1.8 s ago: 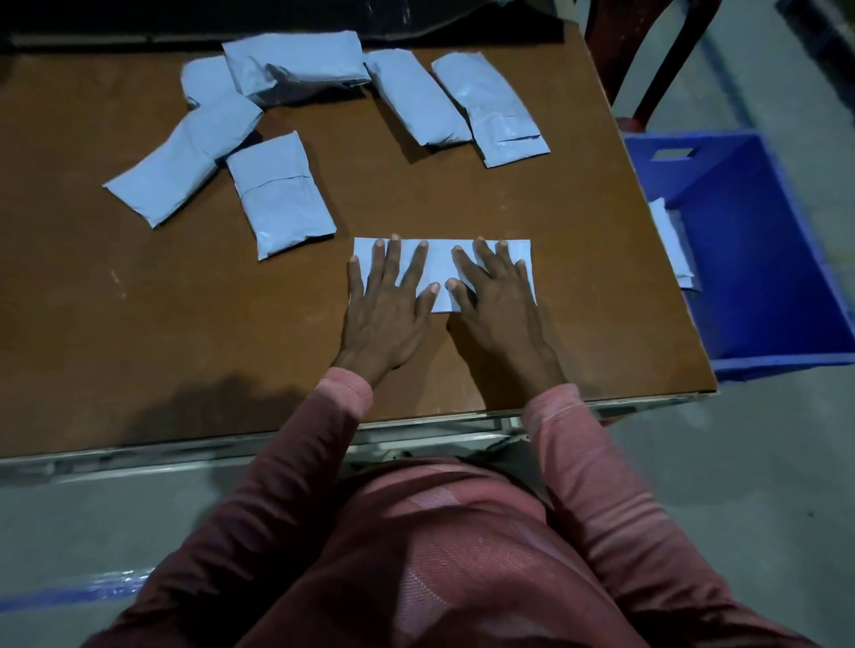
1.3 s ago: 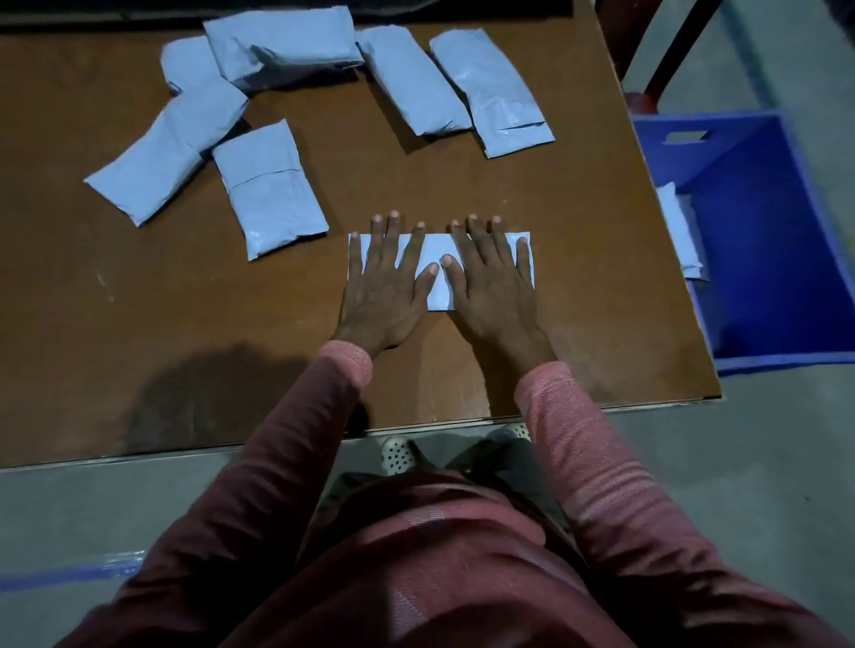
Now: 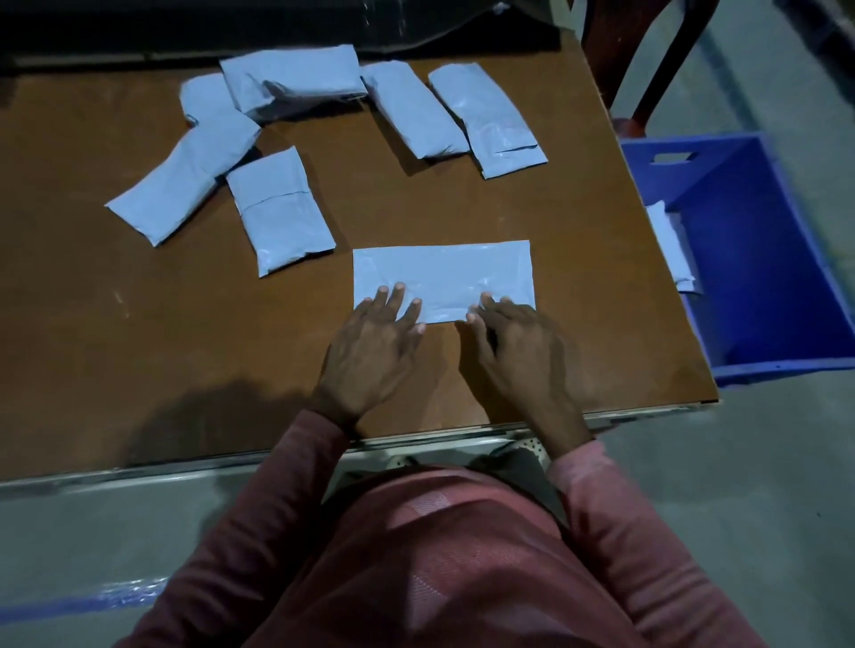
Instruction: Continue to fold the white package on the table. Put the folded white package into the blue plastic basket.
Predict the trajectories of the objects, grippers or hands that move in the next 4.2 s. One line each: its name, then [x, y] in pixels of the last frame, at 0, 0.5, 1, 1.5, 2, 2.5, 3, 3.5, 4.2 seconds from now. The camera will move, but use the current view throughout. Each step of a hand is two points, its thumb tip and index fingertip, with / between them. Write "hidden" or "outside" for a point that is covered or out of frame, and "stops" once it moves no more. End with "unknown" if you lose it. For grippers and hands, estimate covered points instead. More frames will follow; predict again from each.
white plastic package: [444, 281] [459, 279] [801, 195] [810, 213] [795, 243] [762, 247] [688, 227] [664, 233] [675, 223]
flat white plastic package: hidden hidden hidden [702, 235] [702, 235] [702, 235] [702, 235] [694, 232] [680, 221]
left hand: [418, 325]/[415, 303] [436, 285]/[427, 265] [689, 202]/[700, 155] [701, 246]/[704, 233] [693, 246]/[691, 250] [677, 235]/[687, 228] [666, 203]/[672, 194] [651, 252]/[649, 252] [653, 223]/[656, 209]
right hand: [478, 316]/[479, 313] [470, 284]/[477, 231] [804, 241]/[805, 252] [796, 259]/[796, 269] [785, 290]/[785, 298] [752, 295]/[750, 301] [670, 246]/[667, 243] [694, 267]/[689, 273] [663, 249]/[660, 245]

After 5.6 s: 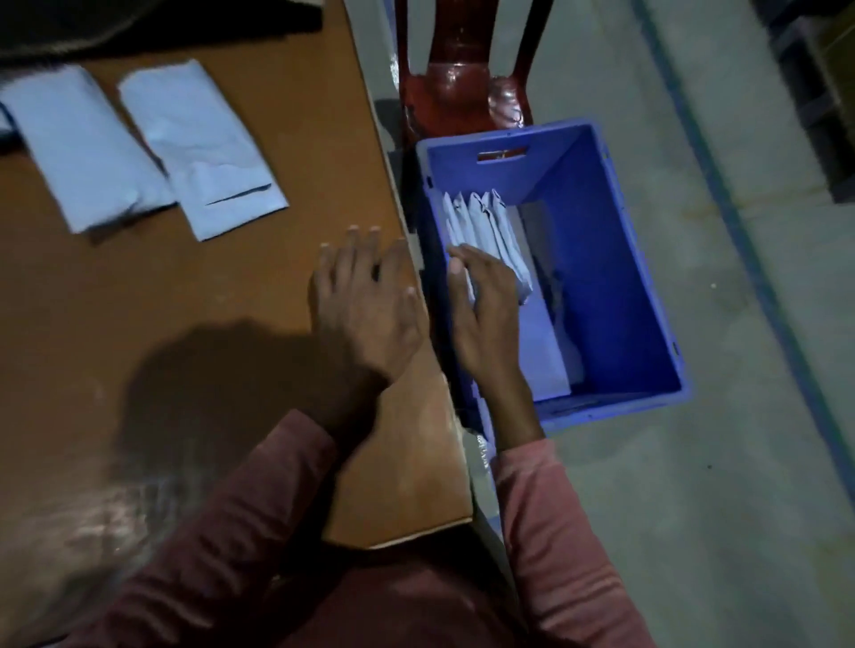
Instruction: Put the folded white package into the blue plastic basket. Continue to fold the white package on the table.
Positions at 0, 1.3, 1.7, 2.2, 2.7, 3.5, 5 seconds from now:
white plastic package: hidden [73, 360] [114, 351] [121, 358] [127, 351] [132, 349] [135, 351]
left hand: [406, 287]/[394, 242] [71, 405]/[92, 341] [98, 365]/[91, 310] [83, 368]/[80, 311] [109, 369]/[95, 316] [112, 366]/[100, 315] [104, 356]/[99, 307]
right hand: [458, 266]/[453, 252] [95, 360]/[104, 350] [125, 347]/[143, 308] [130, 353]/[150, 305] [139, 350]/[146, 301] [141, 348]/[151, 297] [147, 347]/[157, 297]

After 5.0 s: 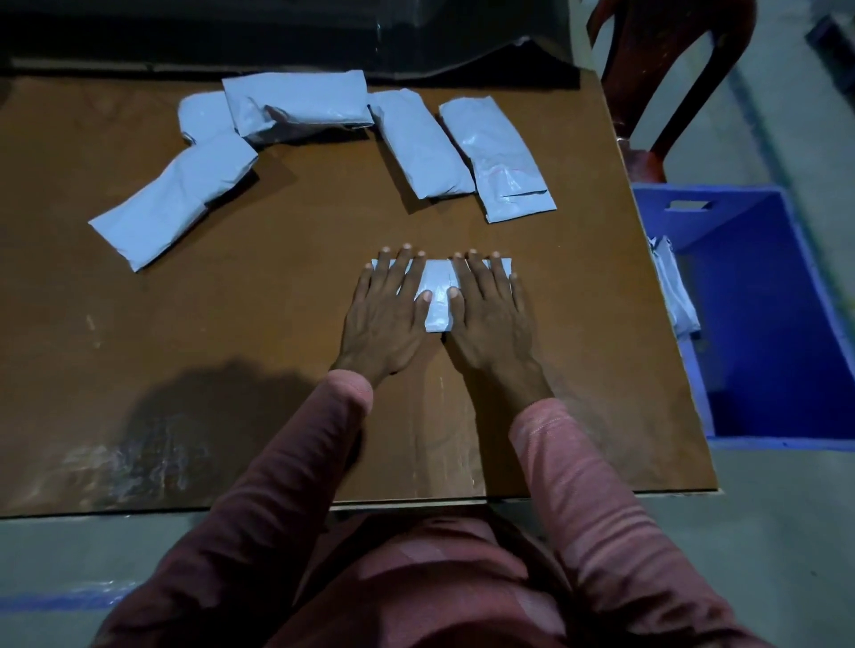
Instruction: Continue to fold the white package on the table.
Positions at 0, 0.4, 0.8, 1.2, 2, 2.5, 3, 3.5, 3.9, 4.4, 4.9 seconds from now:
white plastic package: [440, 294] [441, 293] [444, 296] [442, 292] [443, 293] [446, 257] [442, 309] [441, 310] [438, 313] [437, 317] [437, 321]
left hand: [424, 291]/[416, 256] [424, 299]/[415, 255] [432, 329]/[430, 286] [422, 292]/[417, 257] [424, 319]/[418, 270] [389, 272]/[403, 255] [427, 304]/[422, 270] [427, 305]/[417, 270] [428, 315]/[424, 280] [429, 333]/[424, 292] [431, 363]/[434, 317]
right hand: [460, 291]/[465, 256] [459, 297]/[469, 260] [444, 329]/[457, 289] [467, 283]/[474, 263] [443, 313]/[444, 276] [495, 273]/[477, 247] [460, 303]/[472, 273] [460, 309]/[473, 274] [450, 313]/[456, 284] [449, 338]/[455, 297] [458, 353]/[461, 316]

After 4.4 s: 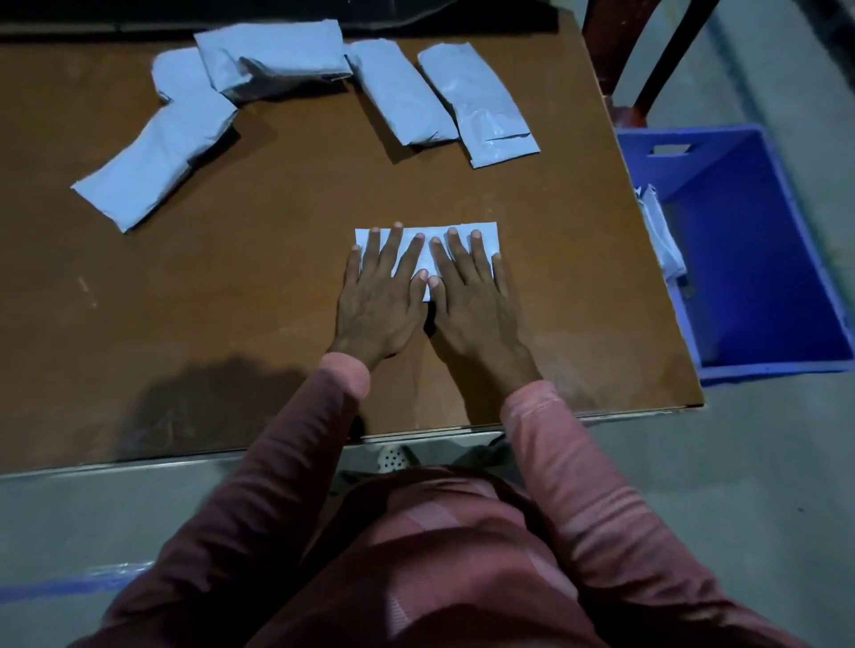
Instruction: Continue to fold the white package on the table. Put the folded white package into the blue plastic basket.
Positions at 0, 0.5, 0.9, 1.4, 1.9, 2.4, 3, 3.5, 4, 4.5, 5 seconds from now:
white plastic package: [427, 261] [428, 262] [433, 267] [698, 163] [769, 193] [683, 223] [667, 235] [670, 237] [666, 230] [680, 226] [675, 228]
left hand: [420, 275]/[414, 239] [424, 303]/[425, 260] [420, 282]/[398, 252] [664, 136]/[670, 121] [752, 141]/[762, 148] [674, 185]/[677, 190] [665, 232]/[662, 236] [684, 232]/[674, 234] [681, 235]/[667, 238] [691, 236]/[689, 220] [672, 248]/[657, 225]
right hand: [440, 278]/[444, 239] [449, 292]/[451, 258] [448, 282]/[455, 197] [726, 194]/[742, 174] [788, 235]/[786, 237] [688, 264]/[685, 261] [681, 246]/[672, 247] [688, 246]/[666, 255] [683, 247]/[664, 253] [700, 236]/[675, 246] [674, 247]/[672, 240]

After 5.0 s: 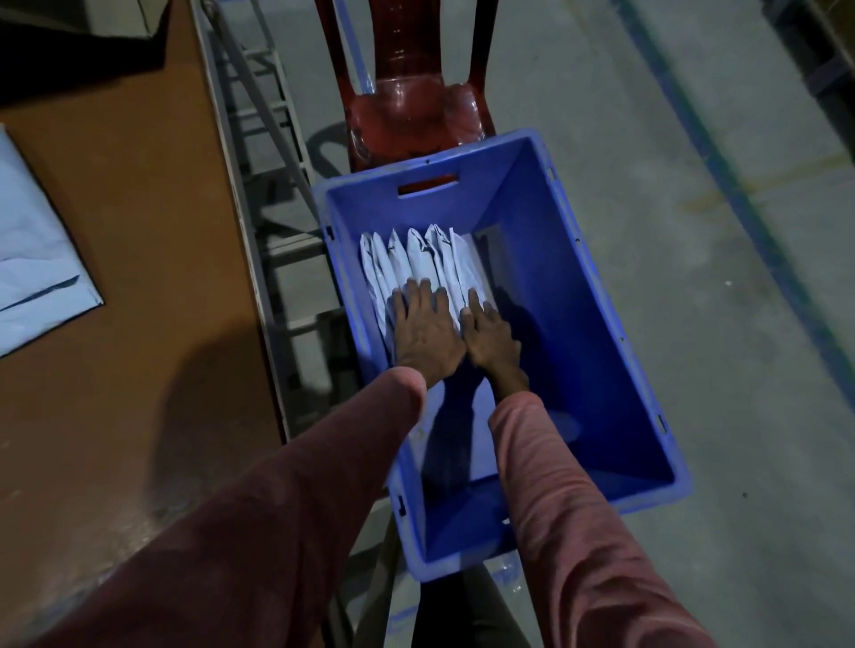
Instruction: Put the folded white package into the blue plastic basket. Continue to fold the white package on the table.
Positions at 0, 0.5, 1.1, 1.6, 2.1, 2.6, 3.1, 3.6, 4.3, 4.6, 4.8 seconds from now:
left hand: [454, 321]/[437, 286] [455, 330]/[440, 289] [145, 434]/[101, 355] outside outside outside outside outside outside outside outside
right hand: [468, 309]/[475, 291] [478, 293]/[490, 288] [251, 365]/[264, 317] outside outside outside outside outside outside outside outside

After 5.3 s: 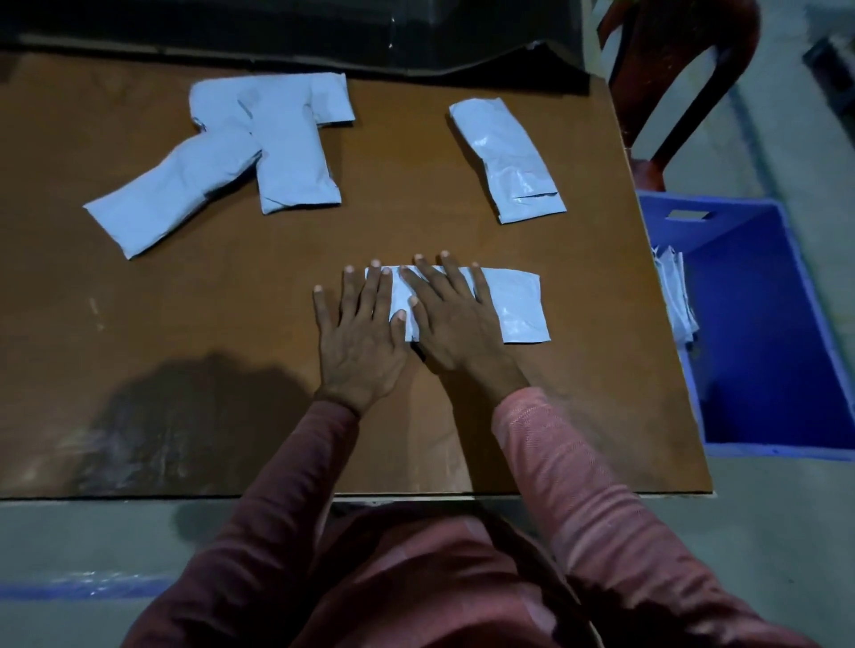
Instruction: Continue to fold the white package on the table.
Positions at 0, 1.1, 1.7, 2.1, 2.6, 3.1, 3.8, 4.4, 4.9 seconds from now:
left hand: [396, 313]/[382, 273] [453, 324]/[451, 274] [456, 344]/[465, 301] [458, 345]/[466, 302] [397, 339]/[402, 302] [399, 299]/[391, 265] [413, 342]/[404, 307] [411, 296]/[412, 274] [427, 323]/[415, 268]
right hand: [418, 301]/[412, 270] [493, 313]/[503, 276] [498, 349]/[511, 312] [499, 303]/[514, 272] [450, 305]/[448, 270] [448, 306]/[447, 271] [465, 345]/[466, 304] [472, 303]/[496, 260] [459, 330]/[471, 266]

